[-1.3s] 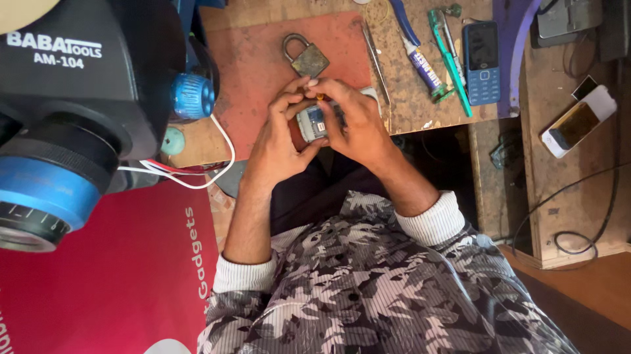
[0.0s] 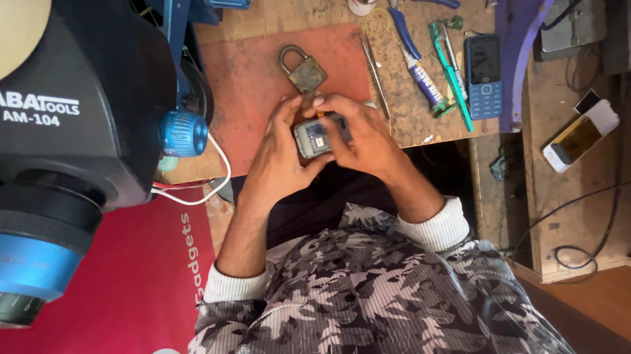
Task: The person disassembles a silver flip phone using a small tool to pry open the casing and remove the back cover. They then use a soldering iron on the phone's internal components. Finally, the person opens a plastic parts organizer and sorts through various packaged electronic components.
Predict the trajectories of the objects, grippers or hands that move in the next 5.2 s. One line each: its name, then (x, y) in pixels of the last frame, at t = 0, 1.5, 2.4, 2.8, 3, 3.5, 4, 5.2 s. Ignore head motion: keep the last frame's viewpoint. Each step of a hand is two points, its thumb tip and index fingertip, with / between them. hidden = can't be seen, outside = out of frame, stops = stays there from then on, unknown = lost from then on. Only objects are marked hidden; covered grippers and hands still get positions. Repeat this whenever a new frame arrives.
orange precision screwdriver: (319, 110) (328, 108) (325, 111) (339, 97) (357, 86) (401, 84) (392, 88) (370, 82)
left hand: (330, 158)/(293, 96) (339, 153)/(300, 90) (337, 155)/(298, 88) (338, 151)/(299, 88) (339, 156)/(307, 94) (331, 150)/(323, 108) stops
right hand: (321, 120)/(320, 101) (317, 121)/(315, 96) (332, 119)/(325, 105) (338, 108)/(355, 76) (352, 99)/(382, 60) (383, 95)/(428, 69) (375, 99)/(414, 76) (369, 95)/(376, 66)

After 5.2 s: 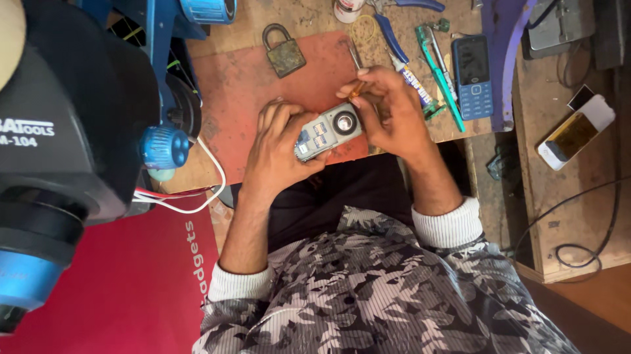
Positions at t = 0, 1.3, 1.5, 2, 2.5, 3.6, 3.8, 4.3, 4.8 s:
silver keypad phone body: (328, 132) (323, 123) (323, 117) (320, 127) (318, 130) (312, 127) stops
orange precision screwdriver: (356, 89) (405, 81) (361, 114) (334, 115) (400, 93) (343, 86) (347, 82) (346, 86) (347, 88)
left hand: (324, 153)/(312, 116) (324, 140)/(308, 107) (331, 133)/(309, 113) (316, 148)/(300, 98) (311, 155)/(296, 117) (309, 149)/(291, 112) stops
right hand: (356, 102)/(360, 74) (391, 90)/(437, 61) (353, 145)/(362, 105) (343, 144)/(335, 104) (384, 104)/(424, 68) (342, 100)/(351, 80) (346, 87)/(352, 63) (340, 96)/(353, 75) (351, 97)/(353, 81)

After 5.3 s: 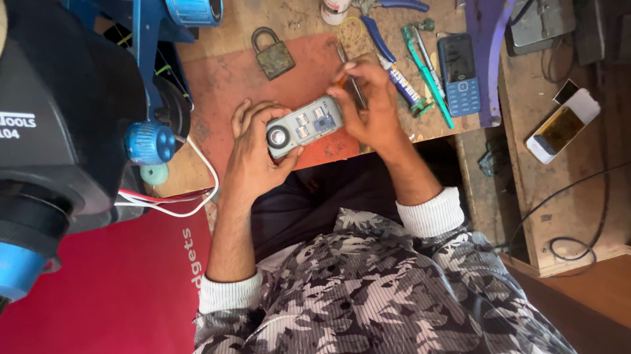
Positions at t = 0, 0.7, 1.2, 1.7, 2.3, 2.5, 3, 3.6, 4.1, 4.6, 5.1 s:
silver keypad phone body: (304, 127) (305, 126) (304, 127) (306, 125) (314, 143) (312, 147) (305, 125) (301, 116) (291, 115) (291, 108) (292, 109)
orange precision screwdriver: (342, 80) (337, 89) (308, 144) hidden hidden hidden hidden hidden hidden hidden hidden
phone front cover with gold keypad: hidden hidden hidden hidden (316, 142) (313, 146) (306, 123) (302, 114) (293, 113) (293, 104) (295, 106)
left hand: (299, 148)/(281, 111) (299, 148)/(281, 112) (300, 149)/(282, 114) (298, 148)/(286, 116) (295, 128)/(294, 119) (279, 109)/(277, 102) (310, 146)/(290, 110) (303, 141)/(294, 108) (303, 135)/(261, 88) (301, 116)/(247, 76) (314, 121)/(260, 83)
right hand: (334, 85)/(348, 56) (337, 94)/(341, 79) (339, 117)/(328, 87) (340, 117)/(344, 96) (381, 98)/(373, 82) (337, 124)/(339, 105) (344, 101)/(341, 93) (366, 93)/(365, 77) (427, 89)/(427, 77) (439, 99)/(438, 89) (427, 100)/(428, 94)

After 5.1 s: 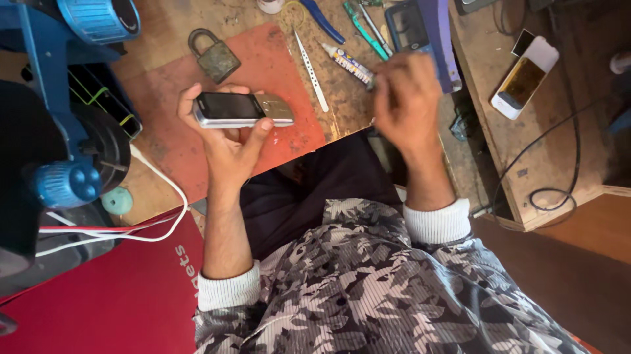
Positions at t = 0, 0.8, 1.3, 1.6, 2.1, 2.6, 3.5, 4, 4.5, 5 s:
silver keypad phone body: (244, 111) (246, 110) (246, 110) (243, 111) (245, 112) (247, 117) (240, 116) (241, 116) (241, 121) (230, 107)
phone front cover with gold keypad: (246, 107) (247, 107) (247, 105) (245, 107) (246, 107) (249, 107) (247, 94) (241, 99) (245, 95) (242, 92)
left hand: (269, 119)/(203, 90) (272, 122)/(209, 82) (275, 120)/(212, 88) (274, 121)/(215, 90) (275, 120)/(215, 89) (278, 125)/(215, 90) (260, 125)/(196, 82) (263, 125)/(189, 77) (258, 128)/(189, 77) (245, 111)/(194, 71)
right hand: (381, 77)/(380, 71) (299, 130)/(280, 106) (300, 130)/(284, 108) (296, 144)/(274, 102) (298, 132)/(272, 100) (295, 139)/(280, 108) (283, 124)/(274, 95) (284, 120)/(274, 97) (290, 104)/(284, 91) (275, 125)/(273, 109)

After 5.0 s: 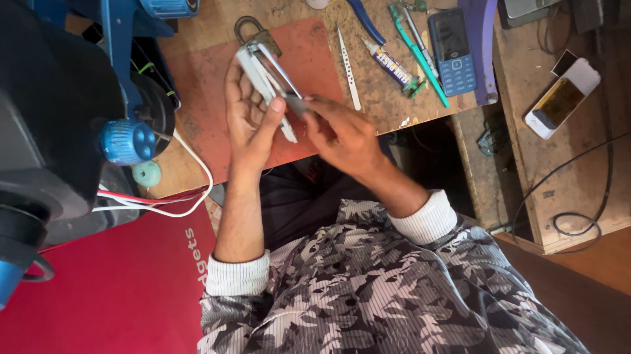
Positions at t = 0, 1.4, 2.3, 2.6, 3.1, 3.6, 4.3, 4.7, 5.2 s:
silver keypad phone body: (266, 93) (310, 105) (289, 96) (275, 95) (280, 108) (282, 97) (280, 93) (283, 95) (294, 98)
phone front cover with gold keypad: (283, 79) (324, 103) (302, 105) (299, 76) stops
left hand: (281, 98)/(236, 54) (306, 125)/(301, 74) (293, 114)/(275, 68) (290, 109)/(255, 67) (253, 104)/(290, 81) (252, 98)/(288, 71) (250, 103)/(296, 83) (254, 101)/(293, 76) (272, 99)/(305, 85)
right hand: (308, 115)/(309, 98) (337, 106)/(334, 75) (372, 95)/(363, 93) (368, 93)/(361, 96) (359, 111)/(360, 101) (326, 145)/(314, 131) (322, 143)/(324, 127) (311, 155)/(315, 143) (314, 155)/(319, 147)

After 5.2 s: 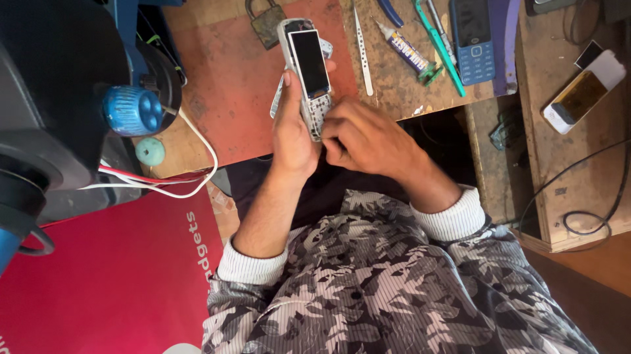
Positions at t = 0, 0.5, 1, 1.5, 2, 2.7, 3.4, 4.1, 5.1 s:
silver keypad phone body: (308, 79) (305, 78) (291, 73) (283, 75) (281, 75) (281, 74) (281, 73) (297, 79) (364, 81)
left hand: (285, 78)/(319, 65) (279, 78)/(317, 62) (261, 84)/(295, 50) (254, 100)/(287, 56) (253, 102)/(286, 56) (249, 104)/(281, 53) (316, 96)/(293, 47) (332, 100)/(308, 51) (398, 101)/(381, 49)
right hand: (325, 139)/(331, 130) (324, 132)/(335, 125) (339, 126)/(337, 119) (353, 129)/(350, 123) (344, 135)/(345, 125) (342, 142)/(351, 132) (349, 134)/(357, 109) (344, 116)/(342, 116) (389, 114)/(388, 118)

